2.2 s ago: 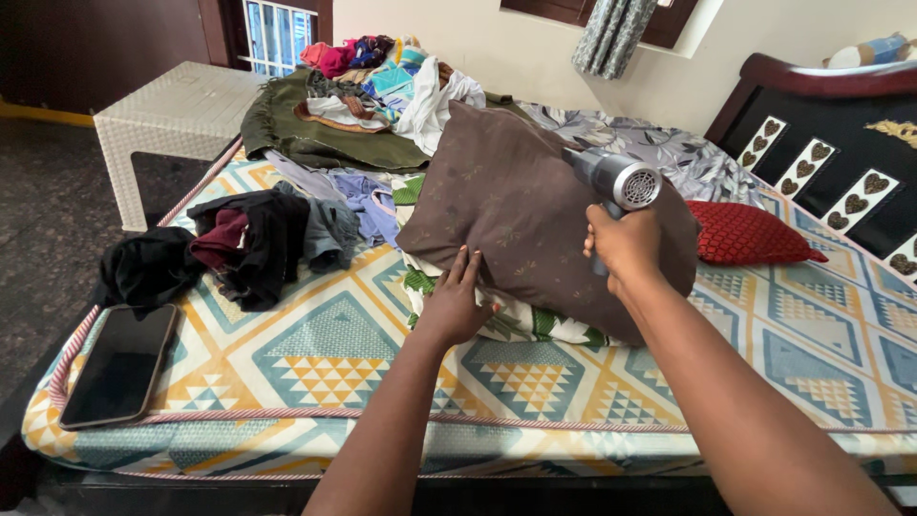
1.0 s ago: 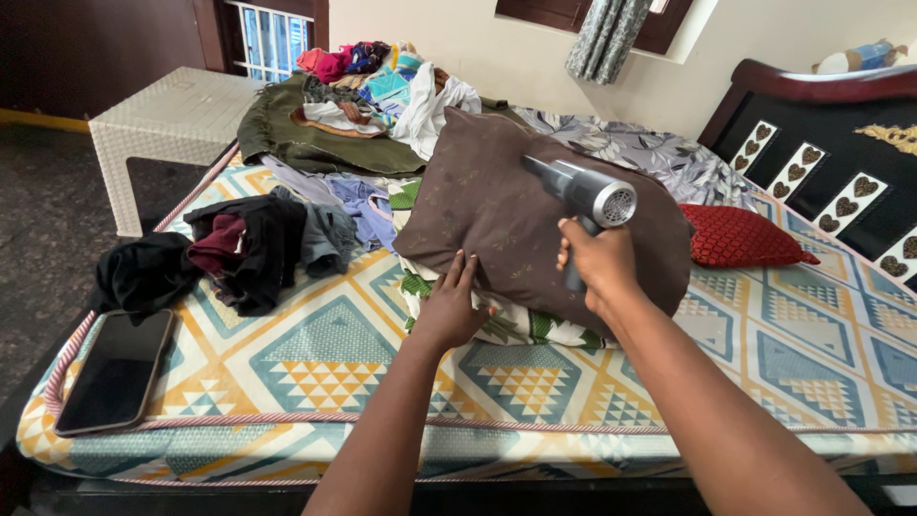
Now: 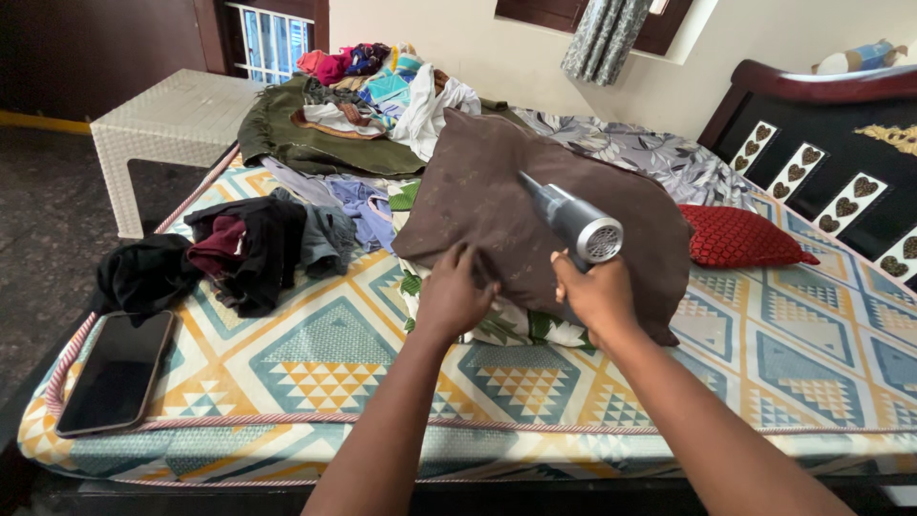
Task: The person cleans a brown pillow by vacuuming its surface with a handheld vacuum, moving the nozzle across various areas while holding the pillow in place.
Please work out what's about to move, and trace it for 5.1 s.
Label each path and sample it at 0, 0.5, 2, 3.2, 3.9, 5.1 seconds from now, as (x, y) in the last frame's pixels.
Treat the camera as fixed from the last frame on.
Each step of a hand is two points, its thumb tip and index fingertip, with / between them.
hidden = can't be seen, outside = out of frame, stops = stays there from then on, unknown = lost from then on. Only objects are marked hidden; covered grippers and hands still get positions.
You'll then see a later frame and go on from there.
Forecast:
grey and silver handheld vacuum: (576, 225) (522, 235) (471, 223) (476, 227) (480, 229) (496, 231)
left hand: (497, 287)/(471, 239) (551, 277)/(492, 215) (478, 259)/(455, 220) (478, 262)/(455, 217) (483, 269)/(476, 240) (499, 270)/(477, 214)
right hand: (554, 255)/(559, 262) (502, 302)/(520, 261) (528, 385)/(539, 341) (533, 380)/(545, 333) (605, 344)/(639, 297) (585, 354)/(614, 310)

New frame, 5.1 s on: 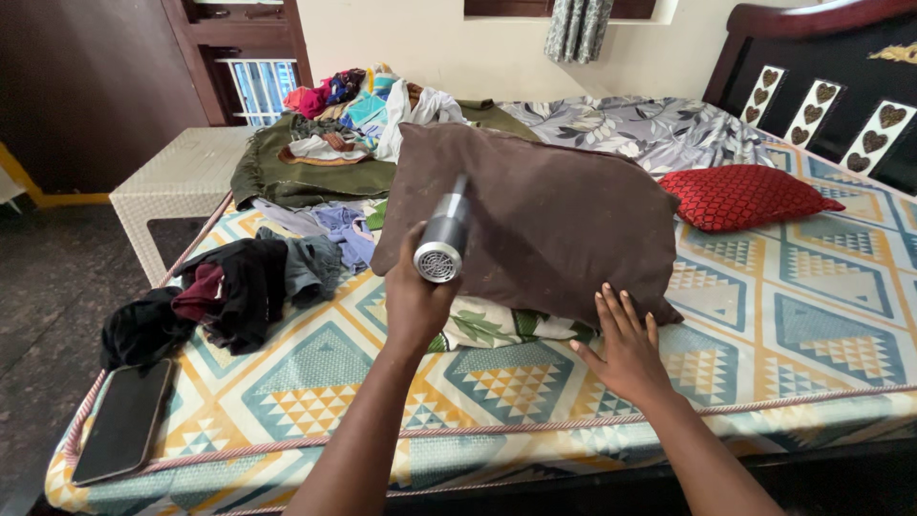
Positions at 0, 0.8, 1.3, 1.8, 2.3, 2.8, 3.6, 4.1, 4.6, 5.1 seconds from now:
grey and silver handheld vacuum: (446, 238) (407, 248) (431, 255) (455, 262) (423, 265) (414, 268) (433, 273) (416, 270) (407, 280) (423, 280)
left hand: (456, 276)/(424, 224) (415, 287)/(396, 247) (440, 289)/(408, 249) (463, 299)/(441, 251) (432, 300)/(406, 254) (422, 304)/(395, 259) (434, 310)/(416, 263) (423, 308)/(396, 260) (417, 320)/(409, 273) (427, 320)/(411, 269)

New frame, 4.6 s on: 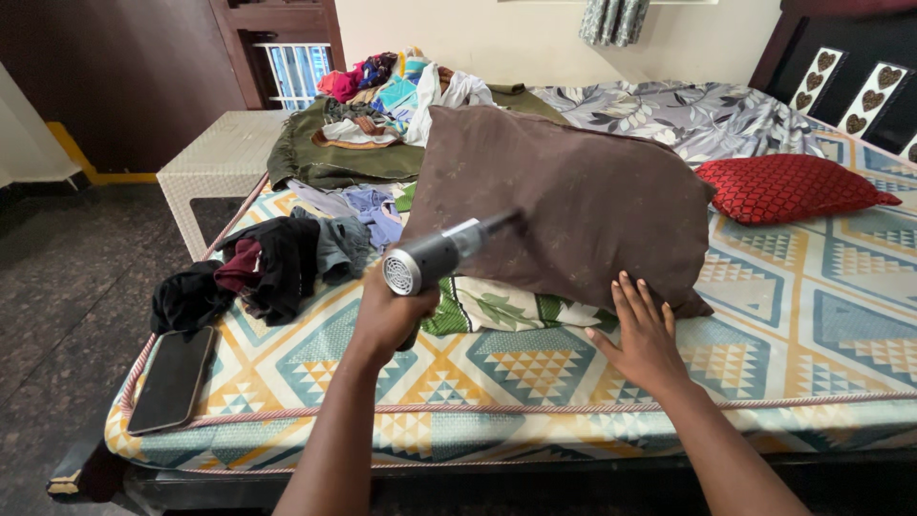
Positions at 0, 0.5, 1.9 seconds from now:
left hand: (438, 297)/(431, 251) (448, 297)/(434, 247) (430, 300)/(409, 253)

